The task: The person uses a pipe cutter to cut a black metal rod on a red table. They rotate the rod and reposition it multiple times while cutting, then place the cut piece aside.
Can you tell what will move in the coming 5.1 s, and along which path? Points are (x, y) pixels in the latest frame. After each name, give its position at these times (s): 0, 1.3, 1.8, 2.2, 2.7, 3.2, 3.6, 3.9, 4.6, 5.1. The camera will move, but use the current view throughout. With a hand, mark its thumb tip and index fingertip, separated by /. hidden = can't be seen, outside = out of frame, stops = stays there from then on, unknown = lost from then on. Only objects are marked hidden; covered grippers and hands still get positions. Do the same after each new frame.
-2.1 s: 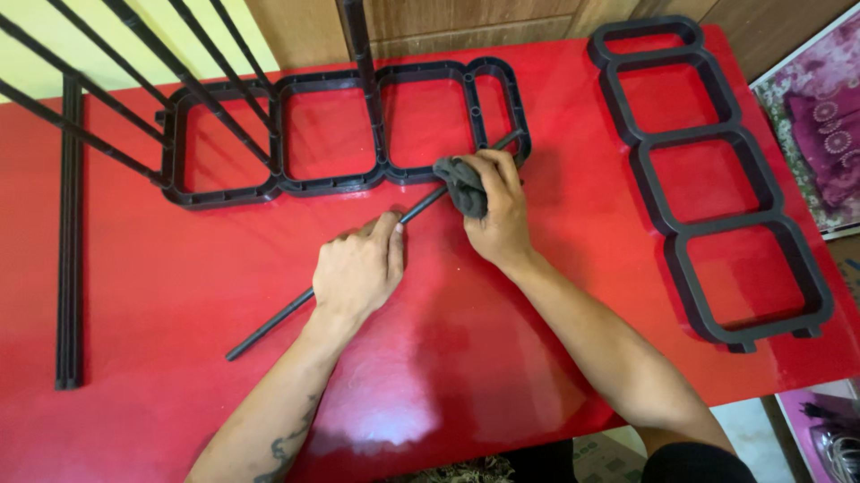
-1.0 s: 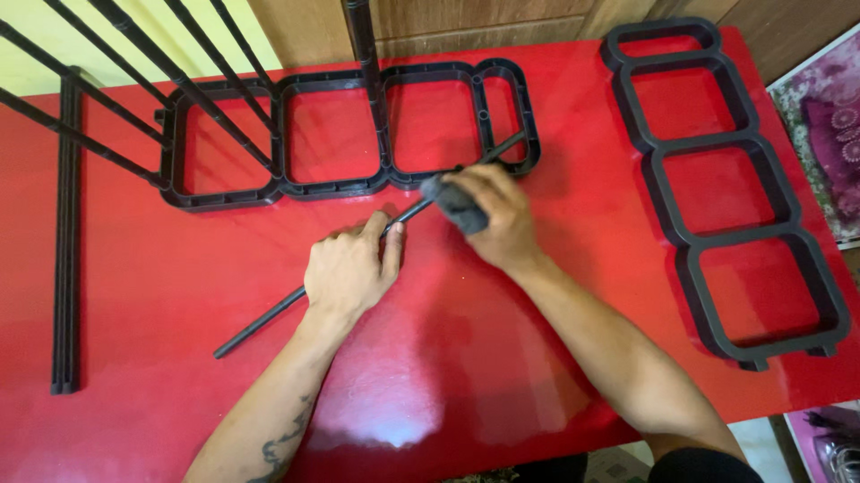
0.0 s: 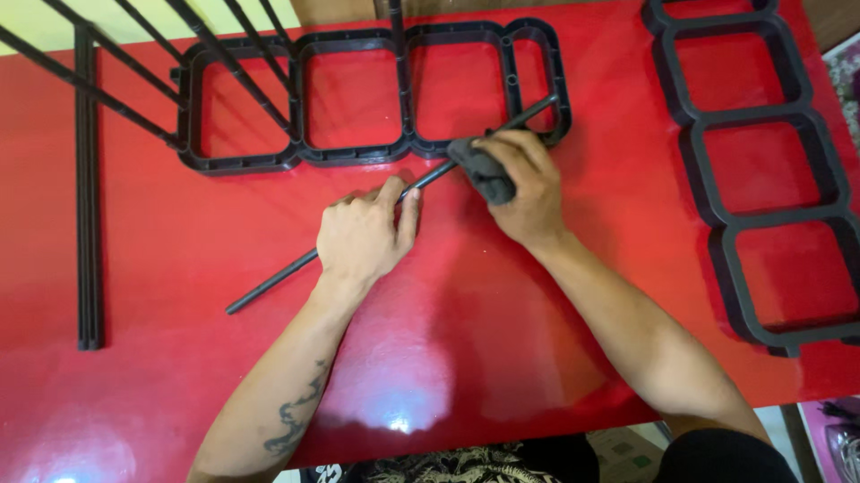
thin black rod: (391, 204) (406, 194) (409, 194) (408, 192) (409, 193) (417, 196) (410, 201) stops
grey and yellow cloth: (484, 170) (552, 127) (548, 135) (522, 145) (531, 146) (517, 158) (489, 160) (566, 118) (556, 116) (607, 85)
left hand: (416, 190)/(401, 196) (421, 196)/(435, 155) (424, 199)/(437, 154) (421, 200)/(439, 157) (424, 198)/(440, 157) (426, 209)/(432, 174) (415, 212)/(421, 172) stops
right hand: (483, 163)/(489, 142) (584, 99)/(575, 87) (574, 115)/(576, 99) (547, 130)/(549, 112) (542, 130)/(547, 112) (543, 130)/(532, 118) (528, 131)/(525, 117) (623, 79)/(587, 76) (609, 82)/(584, 76) (636, 76)/(672, 65)

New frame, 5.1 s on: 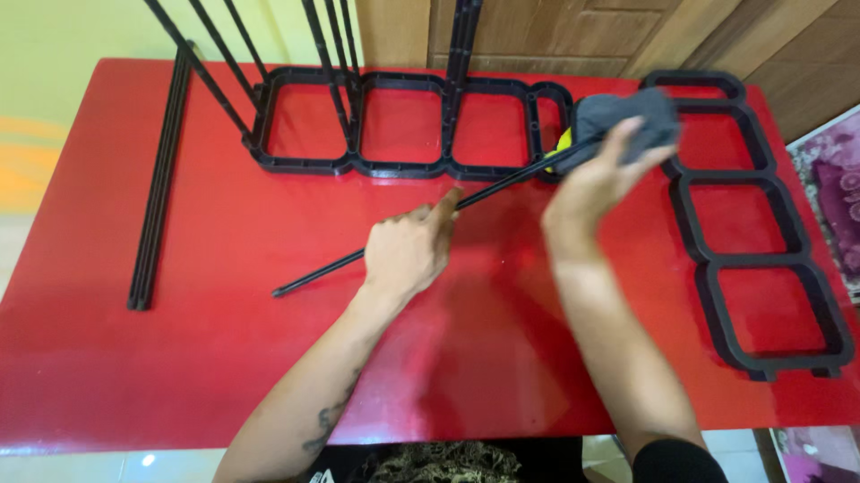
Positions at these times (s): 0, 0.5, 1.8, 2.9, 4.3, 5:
thin black rod: (445, 212) (414, 208) (405, 214) (411, 206) (426, 215) (424, 218)
grey and yellow cloth: (614, 129) (528, 152) (500, 164) (529, 148) (525, 165) (515, 165)
left hand: (449, 217)/(454, 187) (430, 203)/(428, 183) (425, 202)/(419, 203) (426, 197)/(420, 193) (439, 215)/(444, 178) (439, 214)/(450, 177)
right hand: (639, 122)/(665, 119) (526, 140)/(543, 120) (499, 161)/(511, 141) (532, 136)/(552, 122) (549, 147)/(551, 137) (539, 144)/(530, 137)

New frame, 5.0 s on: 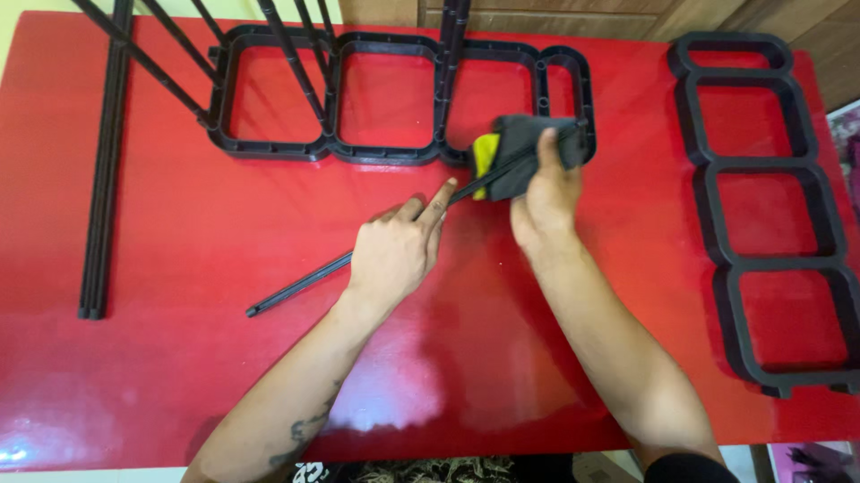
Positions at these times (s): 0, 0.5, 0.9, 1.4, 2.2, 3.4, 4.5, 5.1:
thin black rod: (419, 219) (426, 211) (426, 214) (445, 210) (443, 209) (389, 203) (396, 212) (398, 205)
grey and yellow cloth: (525, 156) (523, 152) (533, 154) (578, 135) (562, 147) (470, 155) (518, 150) (535, 144)
left hand: (436, 217)/(449, 175) (436, 214)/(447, 173) (438, 217)/(445, 178) (442, 219)/(452, 179) (446, 221)/(464, 183) (409, 199)/(402, 159) (413, 204)/(394, 213) (415, 200)/(403, 195)
right hand: (555, 133)/(544, 123) (559, 121)/(547, 110) (586, 113)/(557, 109) (627, 99)/(600, 101) (592, 108)/(585, 113) (495, 159)/(506, 126) (524, 139)/(546, 113) (537, 131)/(559, 105)

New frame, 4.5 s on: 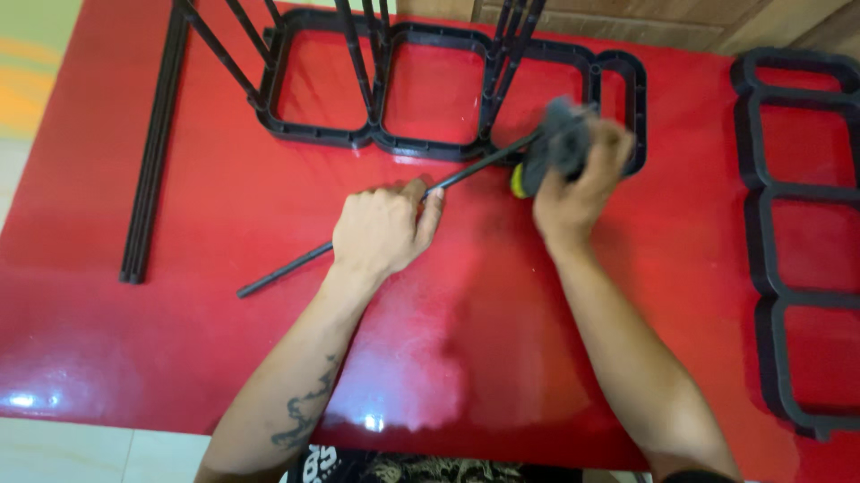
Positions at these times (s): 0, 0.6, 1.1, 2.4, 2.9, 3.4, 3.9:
grey and yellow cloth: (554, 146) (573, 142) (577, 139) (569, 145) (546, 157) (551, 153) (570, 147)
left hand: (439, 192)/(418, 199) (441, 188)/(430, 182) (442, 186)/(431, 181) (437, 194)/(438, 175) (444, 195)/(446, 169) (446, 195)/(445, 172) (449, 200)/(438, 188)
right hand: (561, 135)/(588, 110) (576, 128)/(603, 103) (578, 126)/(617, 107) (573, 130)/(595, 109) (560, 136)/(577, 117) (560, 138)/(576, 117) (580, 129)/(601, 110)

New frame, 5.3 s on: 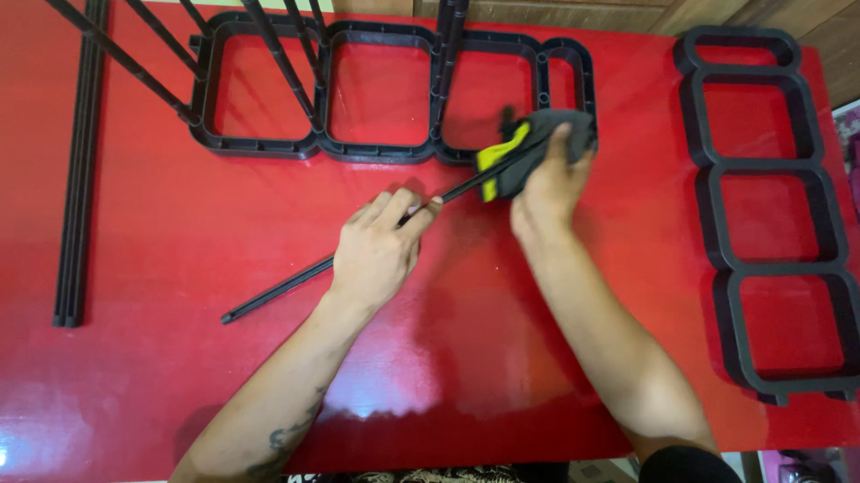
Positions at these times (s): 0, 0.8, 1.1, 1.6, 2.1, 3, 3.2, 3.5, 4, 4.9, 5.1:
thin black rod: (408, 219) (414, 213) (406, 216) (410, 216) (407, 202) (633, 182) (665, 150) (587, 218) (432, 250) (193, 258) (240, 315)
grey and yellow cloth: (532, 153) (541, 145) (518, 161) (555, 141) (550, 136) (658, 168) (588, 198) (680, 169) (431, 266) (222, 355) (252, 260)
left hand: (418, 227)/(438, 201) (417, 226)/(439, 197) (415, 230)/(435, 201) (413, 225)/(433, 197) (413, 214)/(424, 194) (499, 260)/(518, 224) (509, 268)/(530, 226) (446, 300)/(459, 286) (350, 347)/(376, 312) (214, 430)/(177, 376) (243, 451)/(225, 396)
right hand: (568, 126)/(564, 119) (584, 112)/(566, 107) (557, 130)/(543, 124) (597, 101)/(575, 97) (601, 108)/(563, 98) (731, 142)/(728, 111) (632, 174)/(619, 161) (769, 105)/(745, 105) (388, 280)/(392, 236) (214, 286)/(199, 294) (197, 156)/(220, 190)

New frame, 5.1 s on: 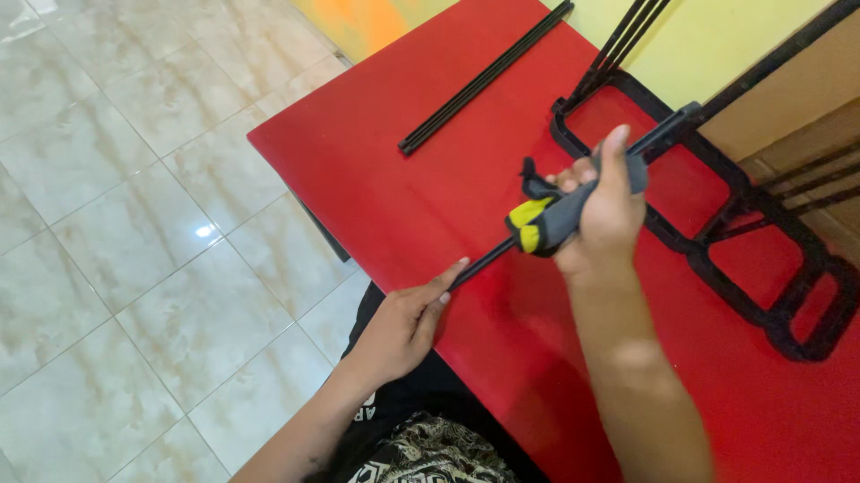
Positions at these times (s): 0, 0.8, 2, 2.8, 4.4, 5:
thin black rod: (537, 228) (696, 246) outside outside hidden hidden
grey and yellow cloth: (568, 208) (710, 249) (803, 416) outside hidden hidden
left hand: (443, 300)/(465, 261) (553, 296)/(581, 265) outside (788, 331)/(811, 268) outside outside
right hand: (630, 136)/(605, 160) (792, 199)/(759, 208) (776, 381)/(784, 386) outside unknown

